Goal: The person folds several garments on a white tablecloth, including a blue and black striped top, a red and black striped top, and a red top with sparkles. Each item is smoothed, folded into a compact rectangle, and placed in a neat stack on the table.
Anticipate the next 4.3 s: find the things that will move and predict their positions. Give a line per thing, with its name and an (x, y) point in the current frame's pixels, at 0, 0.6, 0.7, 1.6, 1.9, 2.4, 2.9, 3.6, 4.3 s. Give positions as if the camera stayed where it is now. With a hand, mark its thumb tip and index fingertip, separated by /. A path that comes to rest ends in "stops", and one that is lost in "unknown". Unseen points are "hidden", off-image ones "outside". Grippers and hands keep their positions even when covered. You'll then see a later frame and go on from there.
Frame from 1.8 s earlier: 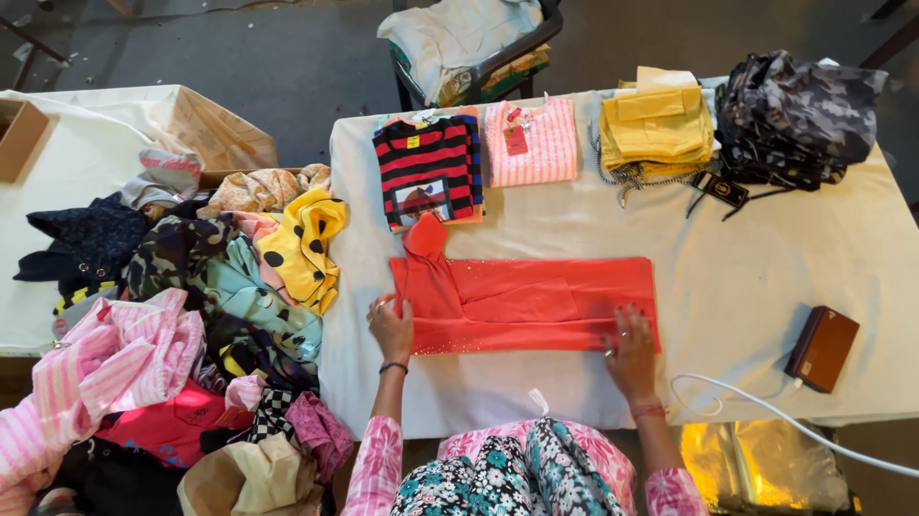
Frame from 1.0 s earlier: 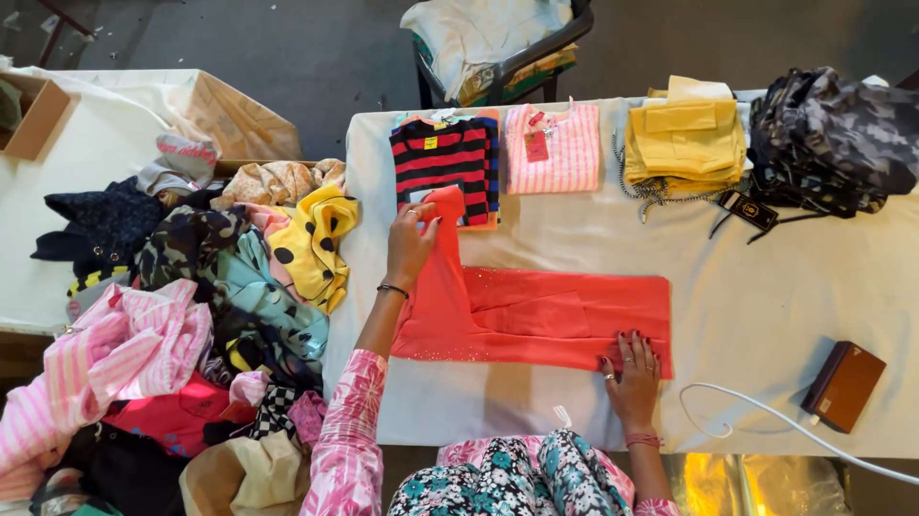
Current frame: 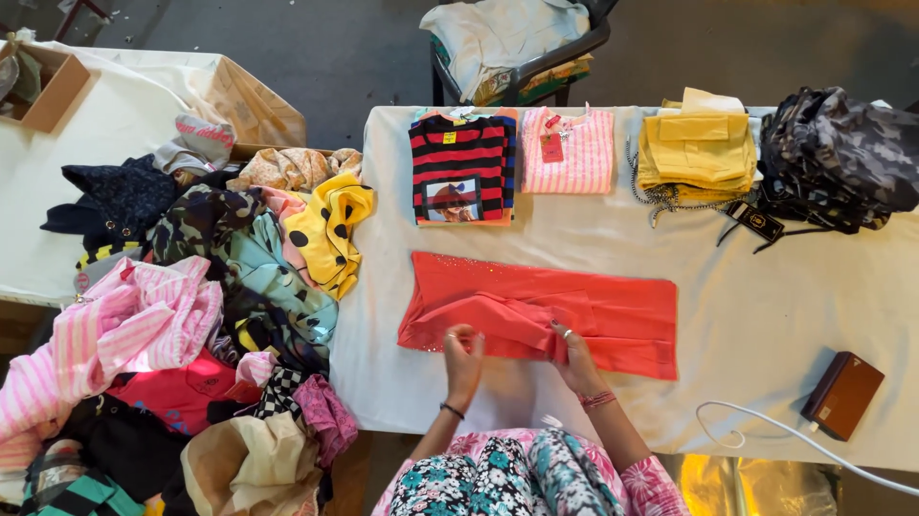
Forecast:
left hand: (483, 335)/(472, 330) (460, 301)/(450, 287) (443, 280)/(438, 277) (450, 305)/(446, 296) (459, 319)/(456, 303) (511, 327)/(499, 292) (415, 336)/(396, 329) (408, 339)/(401, 337) (402, 343)/(402, 343)
right hand: (558, 325)/(547, 321) (545, 276)/(523, 274) (537, 265)/(515, 264) (572, 329)/(570, 322) (588, 340)/(593, 338) (538, 352)/(545, 317) (558, 350)/(562, 320) stops

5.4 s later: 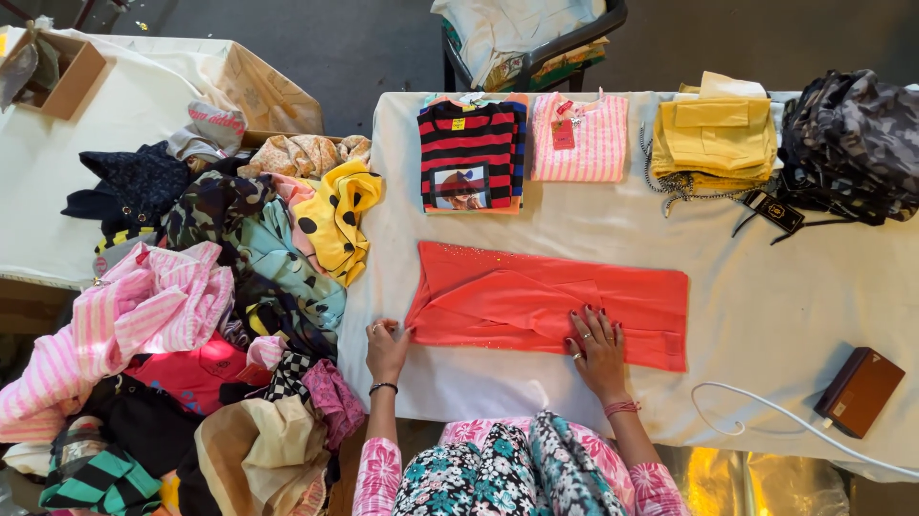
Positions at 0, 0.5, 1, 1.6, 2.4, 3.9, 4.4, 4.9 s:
red top with sparkles: (546, 304) (546, 303) (547, 303) (543, 305) (535, 307) (472, 297) stops
left hand: (404, 327)/(392, 325) (405, 318)/(399, 314) (446, 267)/(437, 237) (478, 293)/(460, 262) (411, 344)/(382, 327) (422, 340)/(392, 318) (445, 257)/(434, 250) (439, 251)/(430, 247)
right hand: (569, 341)/(574, 312) (569, 340)/(574, 311) (569, 339)/(573, 310) (620, 324)/(643, 301) (665, 297)/(677, 301) (506, 325)/(522, 292) (504, 323)/(518, 293) (498, 326)/(507, 293)

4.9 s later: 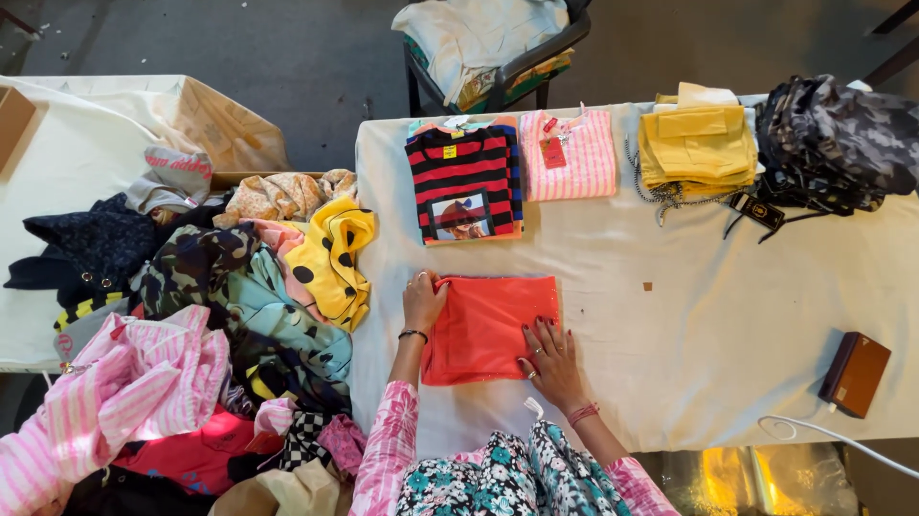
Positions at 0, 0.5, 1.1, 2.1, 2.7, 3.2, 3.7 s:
red top with sparkles: (492, 330) (489, 329) (488, 326) (494, 331) (483, 325) (511, 341) (510, 339)
left hand: (445, 285)/(435, 281) (494, 340)/(484, 313) (489, 327)/(464, 291) (444, 365)/(428, 369) (454, 357)/(440, 337) (458, 332)/(458, 324) (470, 365)/(461, 361)
right hand: (522, 359)/(528, 324) (523, 357)/(526, 325) (501, 311)/(515, 276) (484, 397)/(489, 347) (522, 348)/(516, 334) (570, 313)/(562, 303) (556, 361)/(563, 344)

